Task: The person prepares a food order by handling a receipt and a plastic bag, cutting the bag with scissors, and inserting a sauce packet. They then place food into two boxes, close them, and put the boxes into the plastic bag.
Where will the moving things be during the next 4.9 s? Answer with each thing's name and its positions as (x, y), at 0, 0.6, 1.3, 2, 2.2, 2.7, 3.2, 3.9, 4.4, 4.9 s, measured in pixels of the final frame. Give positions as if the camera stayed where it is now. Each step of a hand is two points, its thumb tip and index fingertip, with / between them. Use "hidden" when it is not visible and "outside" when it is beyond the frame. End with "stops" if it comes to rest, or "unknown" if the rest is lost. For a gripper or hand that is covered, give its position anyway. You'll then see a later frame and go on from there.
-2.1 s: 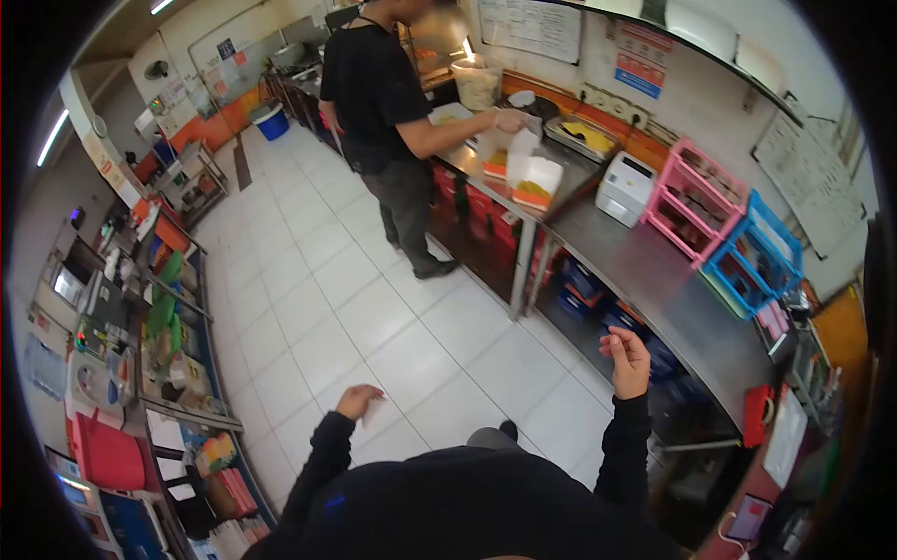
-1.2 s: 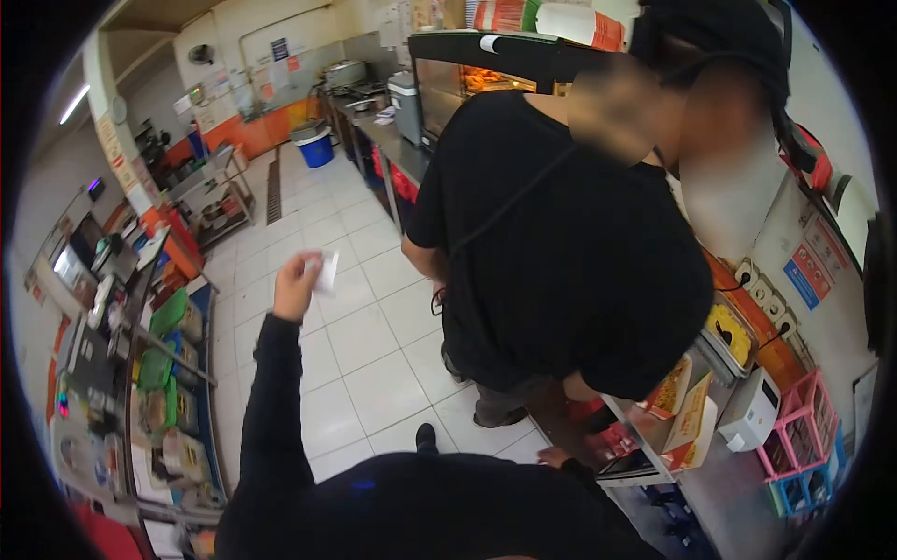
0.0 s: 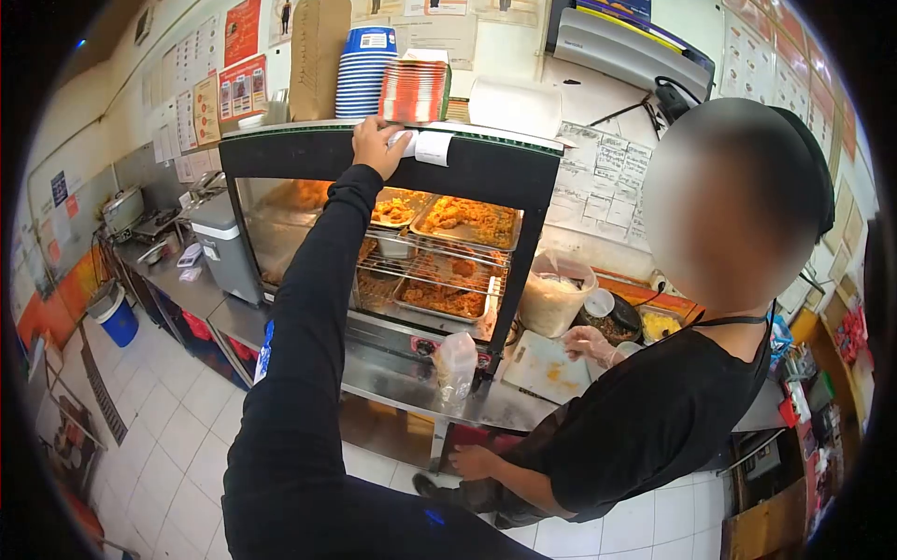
white paper receipt: (433, 147) (433, 147) (579, 387) (634, 509) (732, 469) (778, 412) (774, 399) (772, 392) stops
left hand: (405, 138)/(399, 126) (405, 145)/(391, 123) (348, 315)/(336, 297) (626, 516)/(629, 506) (722, 478)/(725, 474) (771, 423)/(774, 416) (767, 408)/(768, 399) (766, 407)/(763, 395) unknown
right hand: (452, 432)/(443, 430) (413, 364)/(409, 358) outside (714, 521)/(709, 520) (721, 499)/(716, 498) (774, 463)/(770, 465) (790, 392)/(792, 392) (772, 401)/(772, 400) stops

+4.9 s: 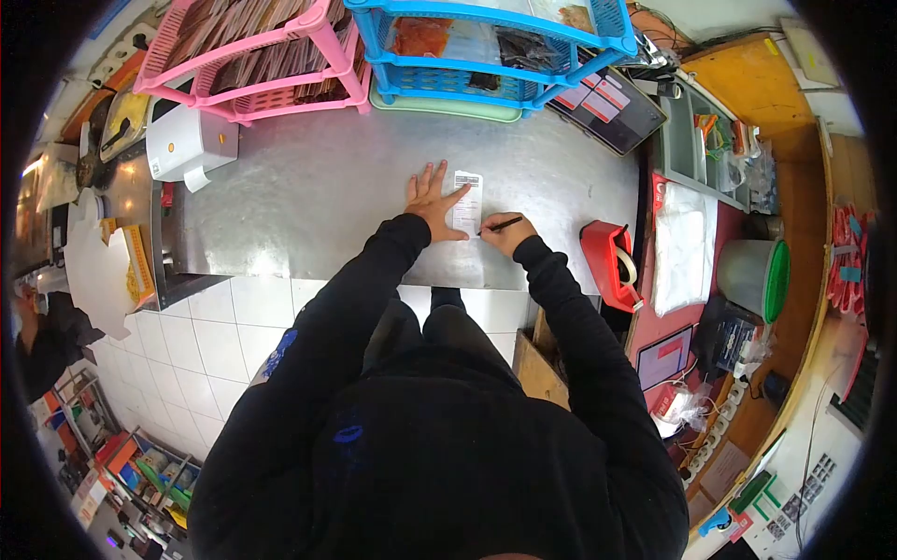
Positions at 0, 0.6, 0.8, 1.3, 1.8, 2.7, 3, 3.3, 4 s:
white paper receipt: (467, 204) (486, 207) (526, 210) (576, 218) (566, 226) stops
black pen: (502, 225) (649, 261) (625, 230) hidden hidden hidden hidden hidden hidden
red tape dispenser: (611, 265) (610, 262) (610, 260) (596, 250) hidden hidden hidden hidden (598, 265)
left hand: (463, 238)/(468, 187) (481, 238)/(487, 187) (520, 239)/(529, 191) (570, 251)/(584, 205) (214, 256)/(217, 252) (128, 303)/(132, 300) (109, 298)/(113, 297) (117, 287)/(112, 285) (105, 301)/(101, 290)
right hand: (484, 231)/(485, 229) (628, 249)/(631, 252) (616, 245)/(636, 234) (600, 247)/(618, 224) (514, 193)/(531, 152) (181, 243)/(183, 223) (126, 236)/(126, 212) (120, 224)/(115, 204) (128, 224)/(124, 213)

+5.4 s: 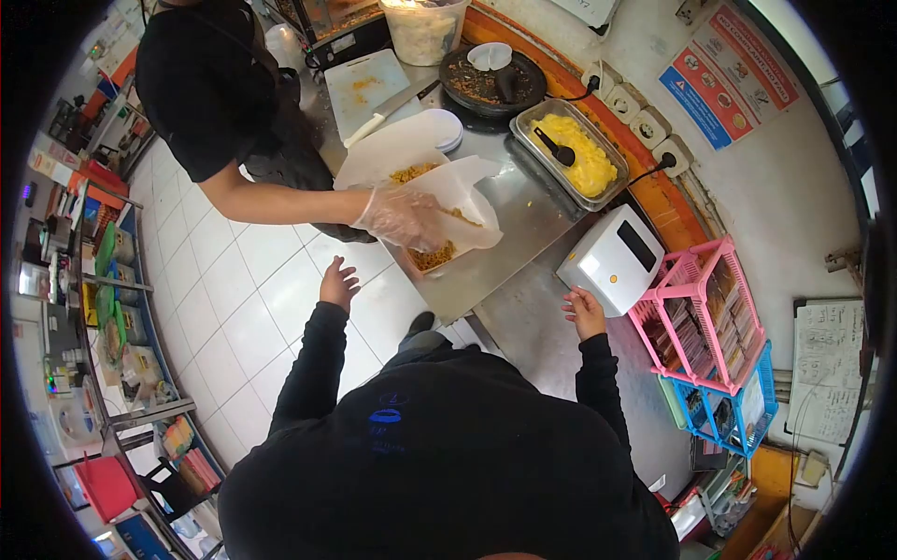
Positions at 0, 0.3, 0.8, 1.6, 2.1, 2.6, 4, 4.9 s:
white and orange food box: (404, 171) (404, 171) (384, 195) (449, 236) (594, 373) stops
white and orange food box: (446, 238) (446, 238) (446, 238) (522, 322) (615, 443) (627, 452) (626, 450) (635, 461)
left hand: (337, 257)/(344, 258) (341, 229)/(349, 233) (376, 204)/(371, 198) (397, 206)/(398, 204) (583, 348)/(578, 338) (650, 433)/(659, 424) (624, 459)/(642, 455) (641, 466)/(648, 462)
right hand: (573, 294)/(570, 288) (564, 273)/(562, 267) (524, 221)/(525, 219) (574, 331)/(573, 325) (640, 467)/(642, 464) (664, 469)/(664, 464) (625, 480)/(643, 468) (635, 489)/(651, 478)

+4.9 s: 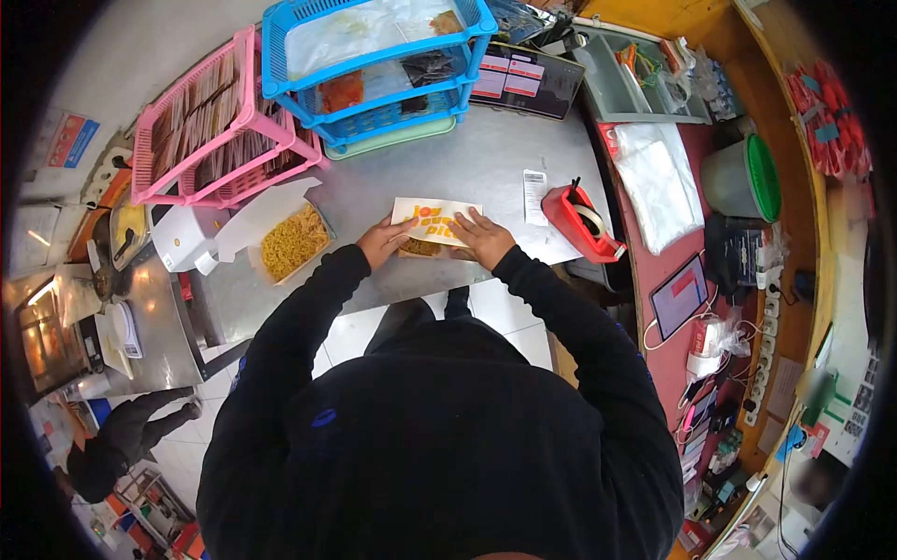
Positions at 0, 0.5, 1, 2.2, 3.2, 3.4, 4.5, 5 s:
white paper receipt: (535, 197) (535, 197) (535, 197) (486, 229) (483, 235) (488, 233) (478, 154) (478, 154)
white and orange food box: (436, 225) (435, 227) (456, 211) (459, 235) (459, 234) (463, 233) (453, 159) (453, 159)
left hand: (408, 240)/(417, 221) (435, 259)/(449, 240) (462, 239)/(460, 200) (480, 247)/(479, 218) (480, 252)/(479, 217) (477, 256)/(475, 217) (237, 223)/(239, 215) (254, 245)/(264, 229)
right hand: (456, 254)/(452, 224) (539, 241)/(539, 226) (627, 259)/(631, 264) (532, 250)/(533, 238) (506, 231)/(506, 228) (489, 233)/(502, 213) (281, 193)/(305, 190) (322, 225)/(305, 215)

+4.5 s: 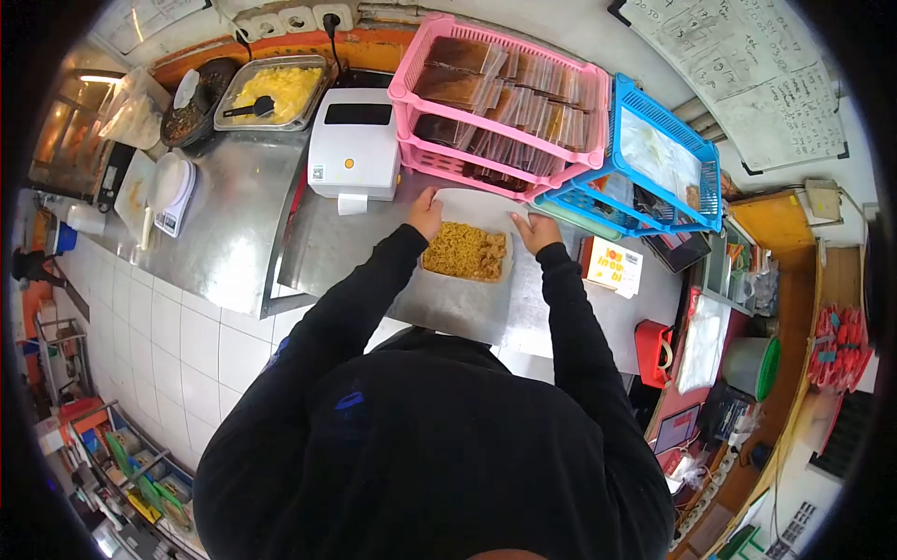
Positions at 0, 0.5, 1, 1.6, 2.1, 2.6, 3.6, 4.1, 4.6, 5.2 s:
white and orange food box: (464, 251) (463, 263) (463, 268) (460, 267) (511, 282) (599, 317) (607, 322) stops
clear plastic bag: hidden hidden hidden hidden hidden hidden (698, 346) (703, 347) (580, 315) (601, 328)
left hand: (441, 201)/(444, 194) (438, 230)/(453, 223) (437, 295)/(443, 249) (436, 289)/(455, 260) (508, 312)/(528, 308) (608, 350)/(622, 330) (620, 354)/(632, 337) (554, 318)/(557, 302) (563, 342)/(571, 298) (578, 295)/(602, 301)
right hand: (515, 215)/(529, 225) (518, 261)/(507, 242) (478, 309)/(498, 261) (481, 304)/(480, 277) (669, 357)/(671, 357) (669, 386)/(668, 387) (687, 351)/(690, 351) (736, 349)/(736, 351) (616, 327)/(626, 321) (671, 310)/(659, 303)

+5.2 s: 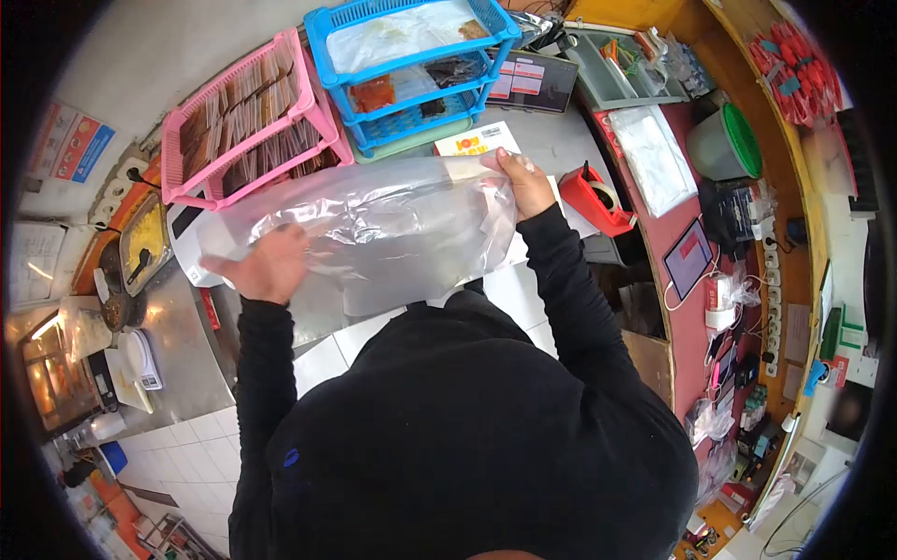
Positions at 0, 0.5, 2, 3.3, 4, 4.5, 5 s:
clear plastic bag: (378, 235) (400, 204) (330, 263) (275, 280) (327, 262) (405, 256) (394, 260)
left hand: (252, 245)/(304, 223) (365, 213)/(373, 220) (338, 284)/(346, 280) (214, 309)/(204, 323) (269, 268)/(276, 268) (355, 272)/(349, 269) (342, 240)/(343, 231)
right hand: (503, 149)/(492, 153) (500, 116)/(509, 101) (337, 280)/(348, 276) (384, 220)/(407, 214) (412, 212)/(407, 203) (462, 210)/(463, 192) (428, 289)/(417, 268)

